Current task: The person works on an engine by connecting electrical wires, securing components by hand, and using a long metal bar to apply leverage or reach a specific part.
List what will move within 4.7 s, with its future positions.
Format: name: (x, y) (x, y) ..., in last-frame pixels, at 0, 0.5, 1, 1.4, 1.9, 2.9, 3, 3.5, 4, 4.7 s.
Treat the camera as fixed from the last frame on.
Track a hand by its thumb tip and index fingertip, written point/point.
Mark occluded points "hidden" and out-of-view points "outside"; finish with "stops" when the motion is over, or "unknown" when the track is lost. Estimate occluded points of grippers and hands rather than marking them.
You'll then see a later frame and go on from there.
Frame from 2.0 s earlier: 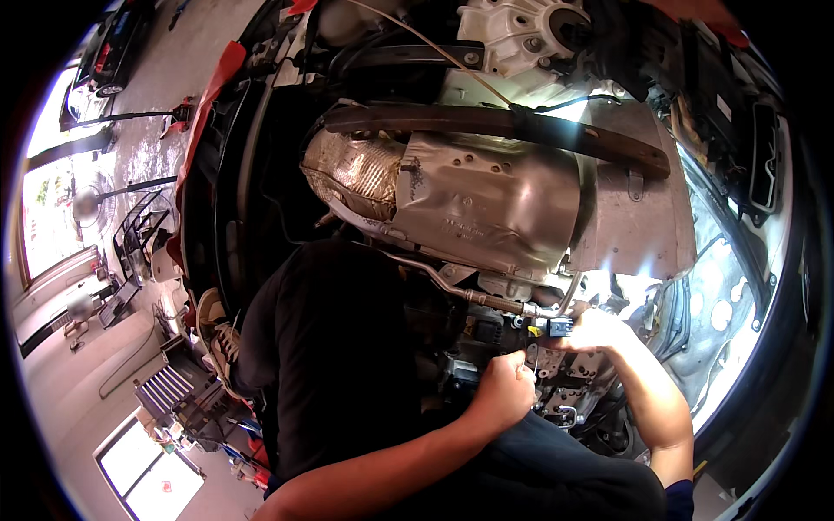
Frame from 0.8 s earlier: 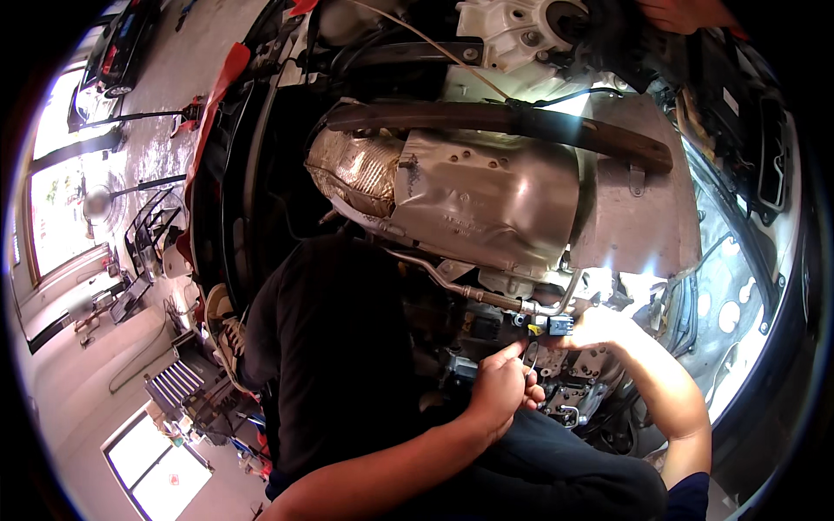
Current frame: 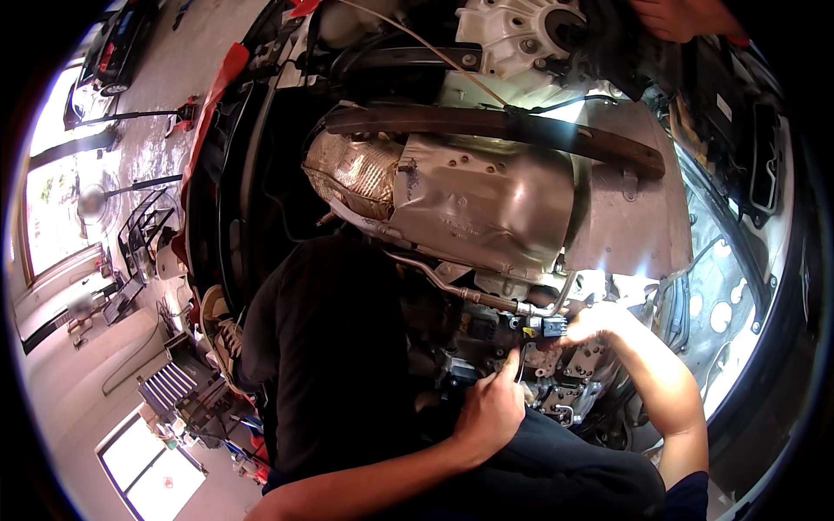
thin wire loop puller with dark handle: (523, 365) (530, 377) (540, 370) (553, 374) (547, 365) (547, 366) (545, 363) (537, 352) (533, 350) hidden
left hand: (514, 381)/(511, 348) (516, 394)/(513, 365) (529, 378)/(536, 361) (549, 377)/(555, 366) (543, 395)/(545, 376) (547, 386)/(537, 380) (553, 391)/(545, 382) (544, 397)/(528, 395) (544, 392)/(530, 392) (544, 390)/(535, 390)
right hand: (544, 348)/(554, 331) (550, 349)/(557, 324) (548, 344)/(544, 313) (550, 345)/(550, 325) (549, 347)/(530, 303) (557, 340)/(549, 324) (555, 346)/(549, 329) (548, 350)/(537, 305) (543, 345)/(550, 317) (549, 341)/(565, 319)

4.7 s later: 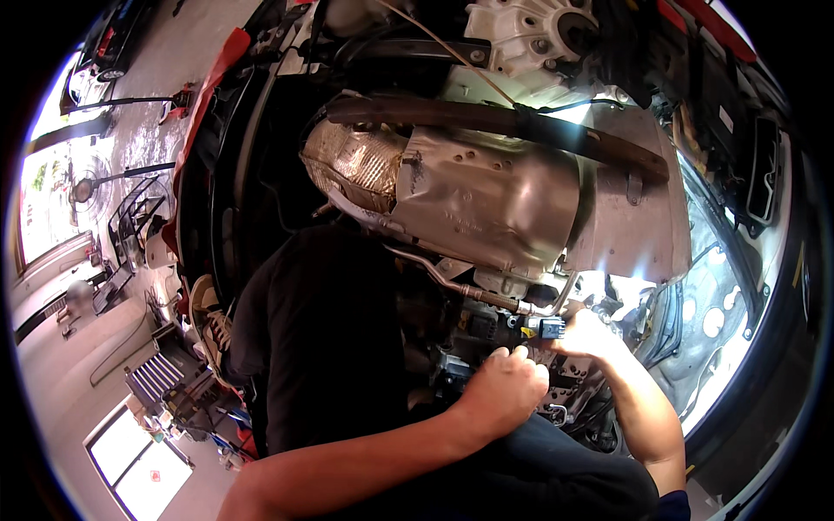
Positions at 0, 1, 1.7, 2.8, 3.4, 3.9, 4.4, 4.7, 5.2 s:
black finned ignition coil with yellow tab: (549, 328) (546, 325) (557, 330) (542, 319) (545, 329) (537, 315) (538, 316) (539, 313) (535, 306)
left hand: (534, 388)/(524, 388) (527, 386)/(521, 385) (509, 336)/(513, 333) (500, 327)/(507, 325) (497, 321)/(498, 324) (498, 320)/(500, 324) (493, 318)/(495, 318) (433, 290)/(457, 243) outside/(649, 424)
right hand: (536, 339)/(551, 317) (531, 339)/(541, 321) (529, 330)/(531, 304) (524, 321)/(536, 304) (520, 323)/(534, 309) (513, 314)/(525, 293) (517, 318)/(525, 298) (517, 316)/(528, 300) (504, 314)/(513, 289)

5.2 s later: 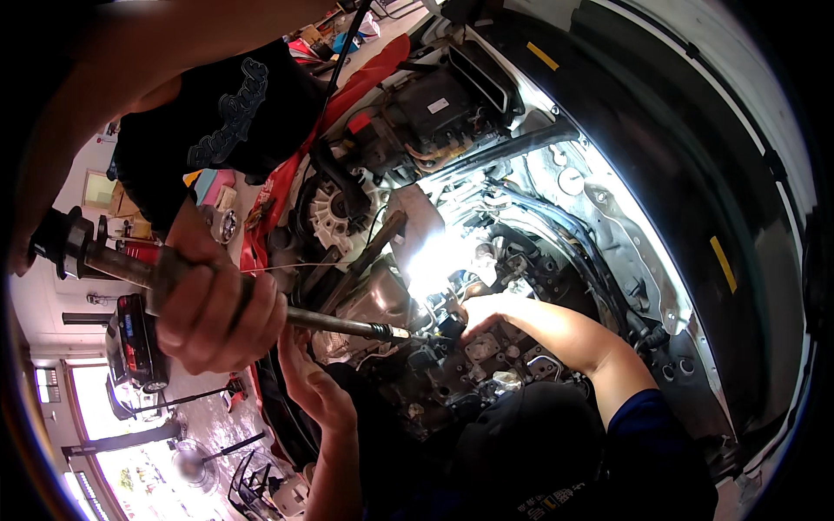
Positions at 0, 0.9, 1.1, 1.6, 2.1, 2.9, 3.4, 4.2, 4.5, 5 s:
thin wire loop puller with dark handle: (424, 339) (424, 339) (424, 339) (424, 339) (434, 347) (450, 358) (480, 377) (483, 386) (478, 377) (469, 376)
black finned ignition coil with yellow tab: (450, 326) (450, 325) (449, 325) (450, 323) (450, 325) (452, 326) (454, 335) (448, 343) (453, 333) (449, 320)
left hand: (310, 378)/(278, 317) (360, 372)/(353, 335) (366, 390)/(330, 328) (365, 387)/(328, 324) (370, 383)/(329, 322) (461, 354)/(454, 349) (481, 379)/(474, 371) (493, 399)/(490, 393) (491, 392)/(484, 387) (481, 382)/(479, 379)
right hand: (463, 346)/(471, 330) (461, 350)/(459, 328) (461, 350)/(461, 327) (460, 349)/(465, 328) (460, 349)/(453, 325) (465, 333)/(474, 315) (468, 339)/(460, 332) (481, 352)/(460, 344) (480, 339)/(469, 327) (499, 331)/(498, 326)

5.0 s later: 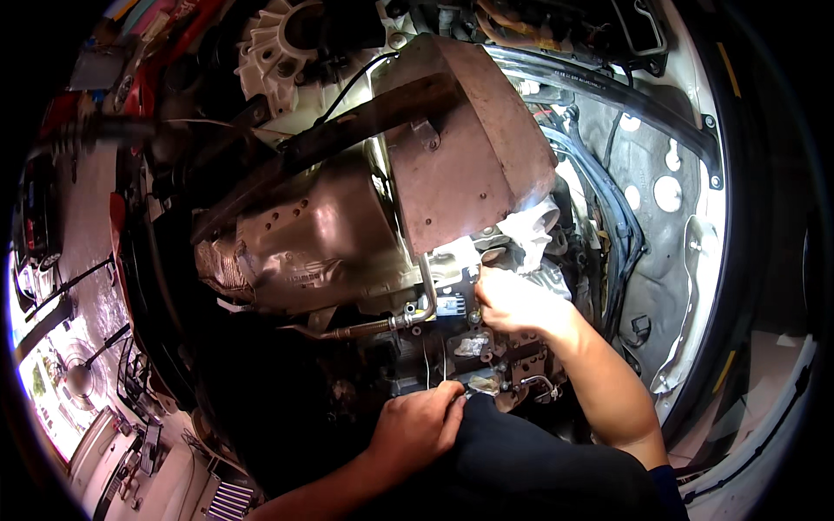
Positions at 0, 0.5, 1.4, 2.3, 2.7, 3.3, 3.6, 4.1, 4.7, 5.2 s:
thin wire loop puller with dark handle: (437, 373) (434, 365) (435, 363) (450, 378) (453, 374) (459, 369) (462, 367) hidden hidden hidden
black finned ignition coil with yellow tab: (448, 306) (448, 306) (448, 306) (434, 331) (440, 330) (446, 325) (449, 326) (463, 323) (464, 302) (453, 295)
left hand: (463, 400)/(458, 391) (459, 390)/(453, 381) (452, 402)/(454, 386) (475, 423)/(474, 405) (487, 420)/(485, 407) (491, 407)/(483, 400) (501, 402)/(489, 397) (491, 378)/(478, 371) (432, 392)/(431, 387) (410, 369)/(421, 352)
right hand: (480, 306)/(478, 295) (474, 300)/(480, 288) (477, 382)/(475, 369) (473, 345)/(457, 332) (465, 347)/(449, 318) (468, 340)/(445, 311) (476, 339)/(447, 313) (484, 338)/(467, 308) (476, 315)/(474, 282) (449, 304)/(462, 270)

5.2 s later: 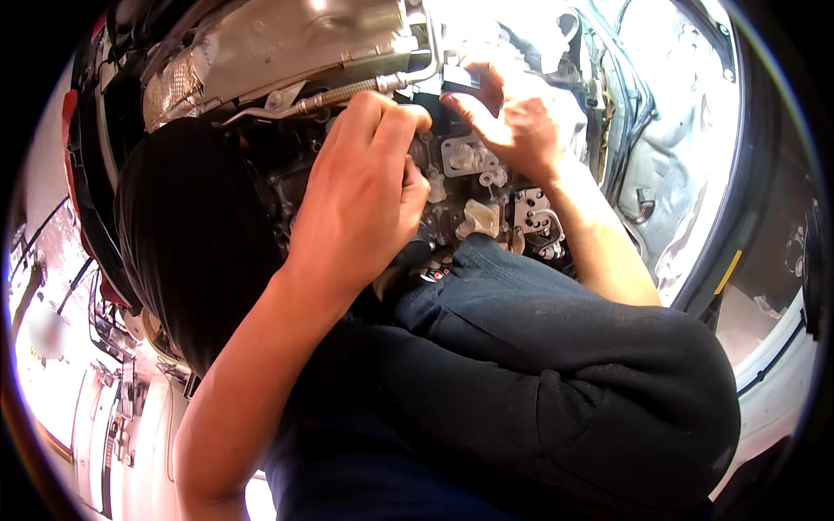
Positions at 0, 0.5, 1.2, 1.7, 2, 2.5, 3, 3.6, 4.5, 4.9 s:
thin wire loop puller with dark handle: hidden hidden (368, 154) (395, 152) hidden hidden hidden hidden (378, 112) (405, 122)
black finned ignition coil with yellow tab: (455, 83) (448, 82) (431, 103) (425, 114) (439, 126) (443, 128) (437, 125) (440, 113) (449, 84) (452, 86)
left hand: (399, 161)/(419, 123) (402, 159)/(433, 123) (376, 165)/(351, 147) (408, 189)/(406, 176) (422, 190)/(415, 155) (446, 176)/(429, 148) (432, 184)/(409, 148) (406, 153)/(397, 141) (375, 133)/(363, 121) (428, 148)/(431, 138)
right hand: (448, 99)/(465, 64) (443, 93)/(460, 57) (440, 121)/(439, 83) (453, 121)/(448, 114) (469, 137)/(446, 113) (475, 145)/(460, 123) (469, 137)/(458, 122) (461, 136)/(453, 102) (459, 97)/(465, 66) (443, 102)/(442, 62)

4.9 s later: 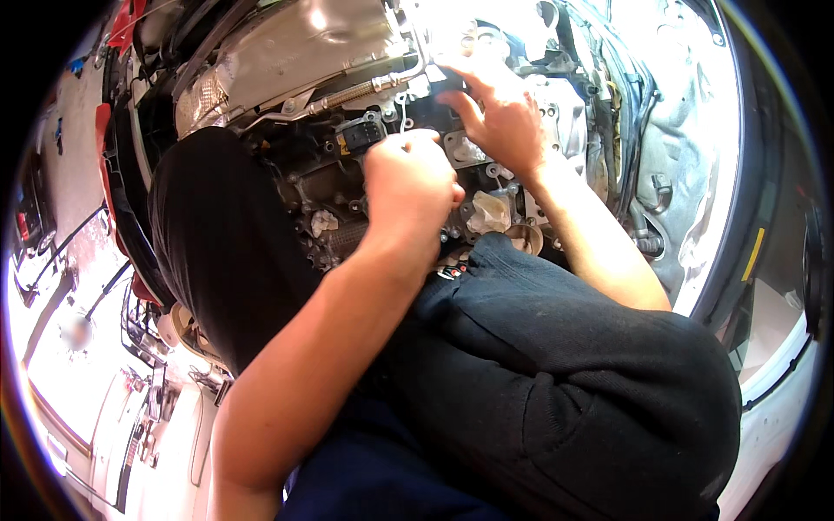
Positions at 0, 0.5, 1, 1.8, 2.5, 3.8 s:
thin wire loop puller with dark handle: (405, 120) (394, 128) (419, 133) (460, 143) (455, 152) (504, 128)
black finned ignition coil with yellow tab: (444, 83) (439, 118) (437, 114) (442, 115) (451, 115) (431, 115)
left hand: (427, 141)/(432, 134) (401, 134)/(404, 152) (439, 134)/(428, 141) (463, 159)/(481, 158) (440, 137)/(443, 112) (416, 140)/(407, 105)
right hand: (440, 100)/(432, 62) (458, 135)/(442, 106) (460, 135)/(442, 106) (475, 143)/(485, 143) (446, 166)/(458, 157) (548, 125)/(528, 125)

